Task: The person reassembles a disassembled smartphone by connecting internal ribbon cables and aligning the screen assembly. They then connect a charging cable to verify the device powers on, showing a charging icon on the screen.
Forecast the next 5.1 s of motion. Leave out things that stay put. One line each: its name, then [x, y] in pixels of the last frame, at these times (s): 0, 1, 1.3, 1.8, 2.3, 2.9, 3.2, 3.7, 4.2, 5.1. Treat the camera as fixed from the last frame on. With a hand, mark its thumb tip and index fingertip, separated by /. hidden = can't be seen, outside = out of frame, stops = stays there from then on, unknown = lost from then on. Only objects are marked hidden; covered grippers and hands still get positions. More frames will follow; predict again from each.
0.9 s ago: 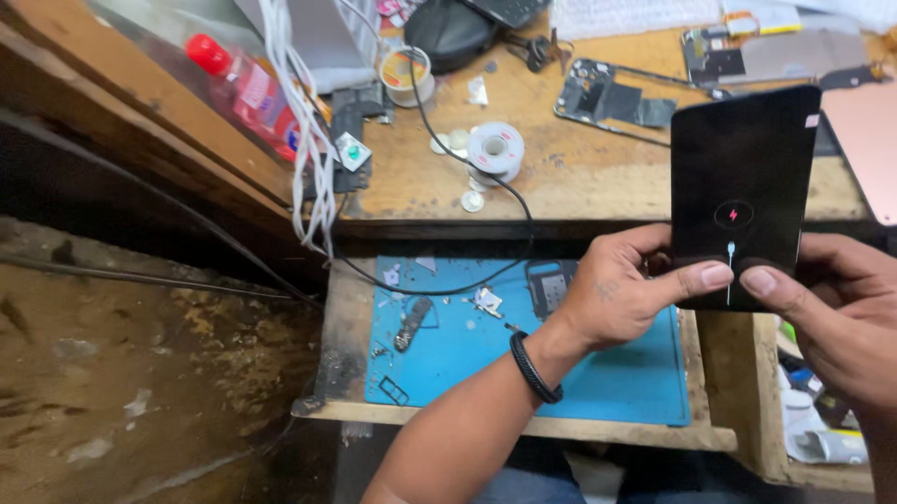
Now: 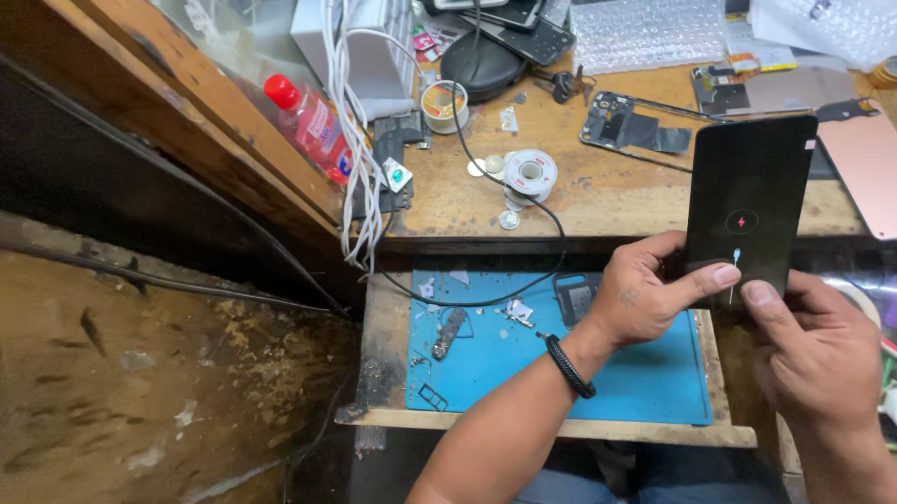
black smartphone: [747, 210] [533, 159] [454, 153] [445, 143] [449, 150] [485, 202] [688, 313] [827, 378] [838, 361] [785, 355]
black charging cable: [558, 263] [558, 263] [558, 263] [441, 285] [560, 252] [637, 317] [679, 409] [750, 469] [737, 484] [614, 329]
left hand: [728, 275]/[728, 265] [566, 200]/[552, 171] [495, 182]/[480, 158] [482, 172]/[467, 150] [491, 181]/[476, 151] [535, 260]/[522, 226] [678, 359]/[693, 331] [840, 446]/[833, 402] [858, 450]/[842, 402] [801, 447]/[789, 412]
right hand: [756, 290]/[748, 278] [578, 19]/[579, 8] [459, 3]/[497, 6] outside [470, 1]/outside outside/[857, 176] [835, 463]/[832, 435] outside [886, 498]/[877, 481] [809, 437]/[787, 396]

